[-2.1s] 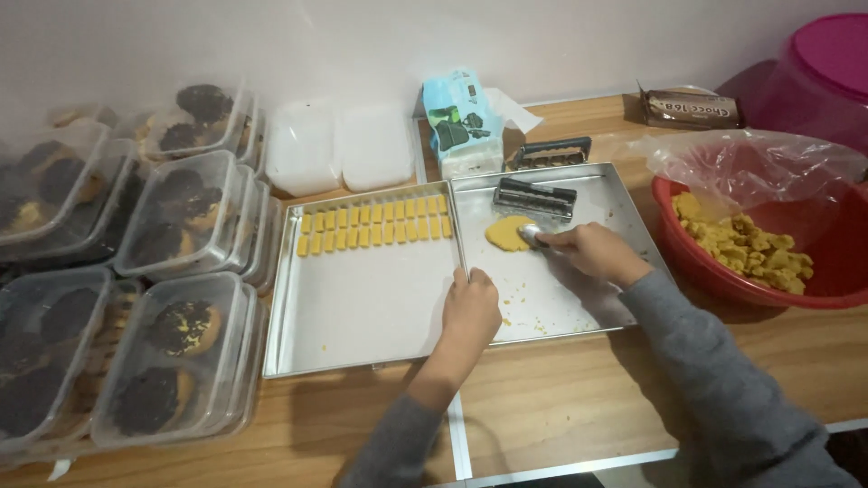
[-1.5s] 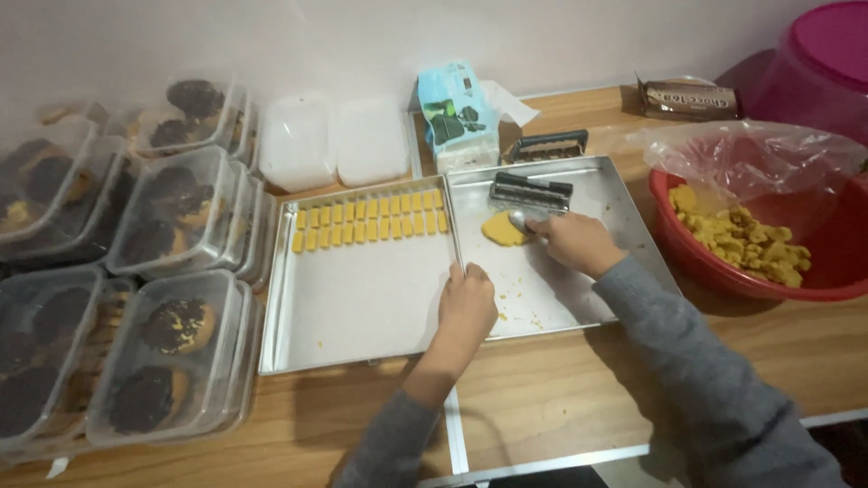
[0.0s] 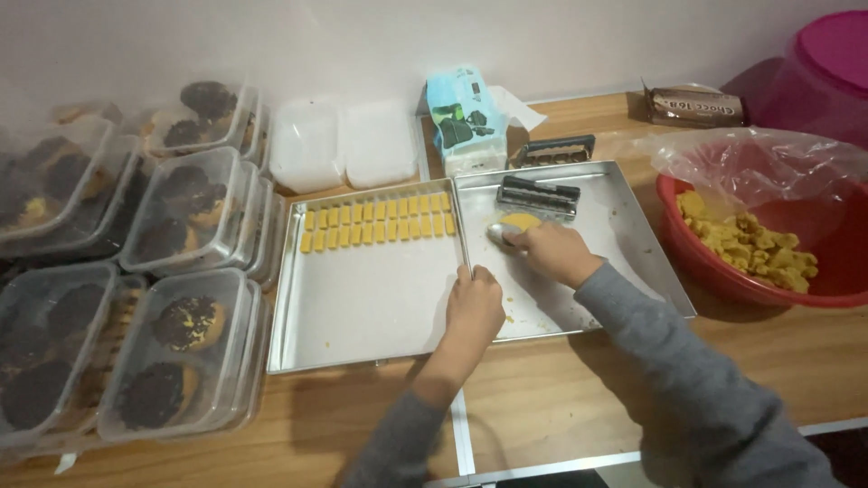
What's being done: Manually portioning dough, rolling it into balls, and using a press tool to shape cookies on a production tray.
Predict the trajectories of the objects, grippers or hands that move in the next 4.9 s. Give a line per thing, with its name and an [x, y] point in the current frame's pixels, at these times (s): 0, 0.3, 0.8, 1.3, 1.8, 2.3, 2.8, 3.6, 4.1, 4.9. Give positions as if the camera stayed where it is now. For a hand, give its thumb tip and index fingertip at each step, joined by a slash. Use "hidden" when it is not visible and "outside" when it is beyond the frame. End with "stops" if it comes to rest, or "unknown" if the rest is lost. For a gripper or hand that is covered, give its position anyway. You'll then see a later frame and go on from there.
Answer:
metal spoon: [503, 236] [511, 227] [523, 232] [538, 221] [535, 218] [526, 220] [532, 225] [606, 222] stops
black-handled cookie cutter press: [538, 198] [538, 198] [538, 198] [538, 198] [538, 198] [538, 198] [538, 198] [538, 198] [534, 191] [538, 223]
right hand: [529, 251]/[508, 243] [533, 239]/[510, 231] [538, 241]/[521, 233] [553, 230]/[536, 223] [547, 225]/[533, 219] [538, 225]/[526, 217] [545, 229]/[532, 219] [610, 247]/[601, 232] [539, 194]/[532, 170] [552, 214]/[538, 205]

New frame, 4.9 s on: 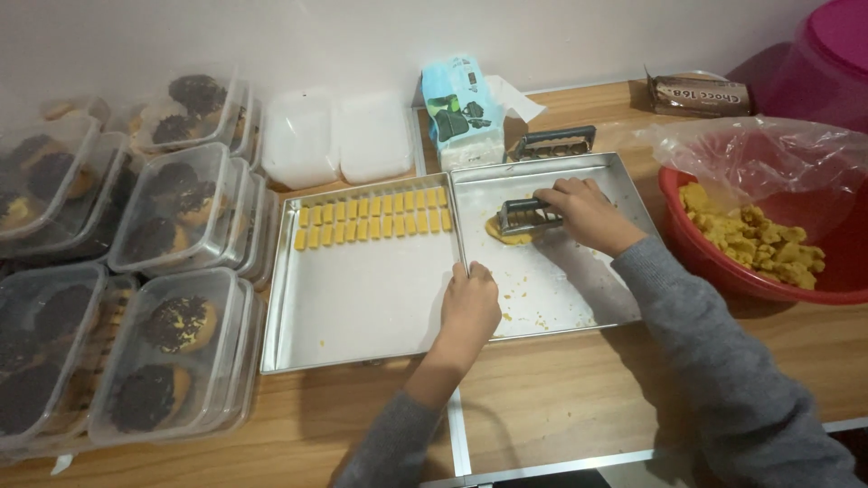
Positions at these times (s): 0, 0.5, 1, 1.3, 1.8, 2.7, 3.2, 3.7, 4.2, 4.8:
right hand: [550, 207]/[535, 198] [549, 213]/[535, 200] [547, 210]/[536, 201] [550, 208]/[533, 199] [548, 211]/[535, 201] [511, 191]/[529, 219] [510, 191]/[528, 218] [507, 196]/[528, 224] [524, 211]/[519, 211] [527, 216]/[526, 210]

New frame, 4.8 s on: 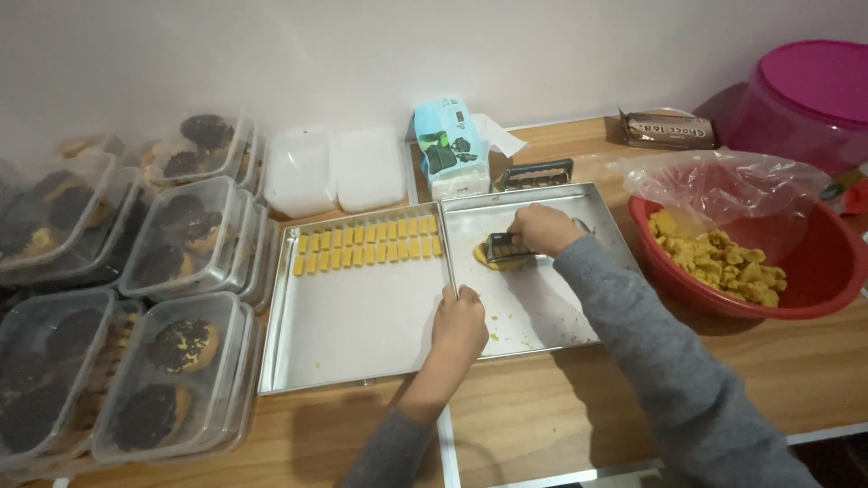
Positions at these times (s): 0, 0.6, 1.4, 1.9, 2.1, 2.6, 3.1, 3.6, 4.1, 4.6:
metal spoon: [583, 228] [583, 228] [583, 228] [583, 228] [583, 228] [580, 239] [583, 239] [570, 200] [551, 212] [544, 212]
black-handled cookie cutter press: [519, 247] [519, 245] [506, 207] [483, 216] [483, 214] [494, 216] stops
right hand: [513, 240]/[513, 235] [516, 239]/[514, 238] [506, 198]/[501, 200] [486, 210]/[485, 212] [487, 211]/[484, 211] [589, 255]/[597, 245] [585, 262]/[589, 261] [565, 202]/[570, 194] [548, 213]/[550, 207] [542, 216]/[544, 211]

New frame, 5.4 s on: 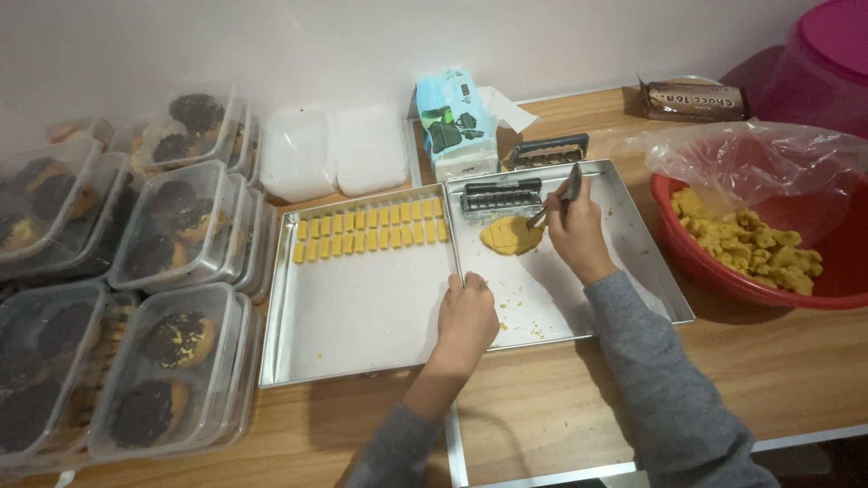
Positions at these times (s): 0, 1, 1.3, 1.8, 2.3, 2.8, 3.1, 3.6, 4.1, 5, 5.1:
metal spoon: [559, 198] [561, 201] [555, 202] [560, 206] [544, 217] [550, 216] [553, 214] [553, 220] [549, 222] [558, 208] [557, 208]
left hand: [477, 308]/[476, 294] [476, 307]/[477, 294] [476, 307]/[477, 296] [485, 306]/[478, 297] [495, 308]/[479, 294] stops
right hand: [554, 198]/[558, 193] [552, 200]/[558, 195] [551, 204]/[557, 196] [554, 210]/[558, 202] [536, 221]/[540, 217] [541, 219]/[545, 213] [544, 214]/[549, 211] [553, 221]/[547, 222] [544, 229]/[539, 226] [551, 210]/[553, 204] [549, 211]/[551, 205]

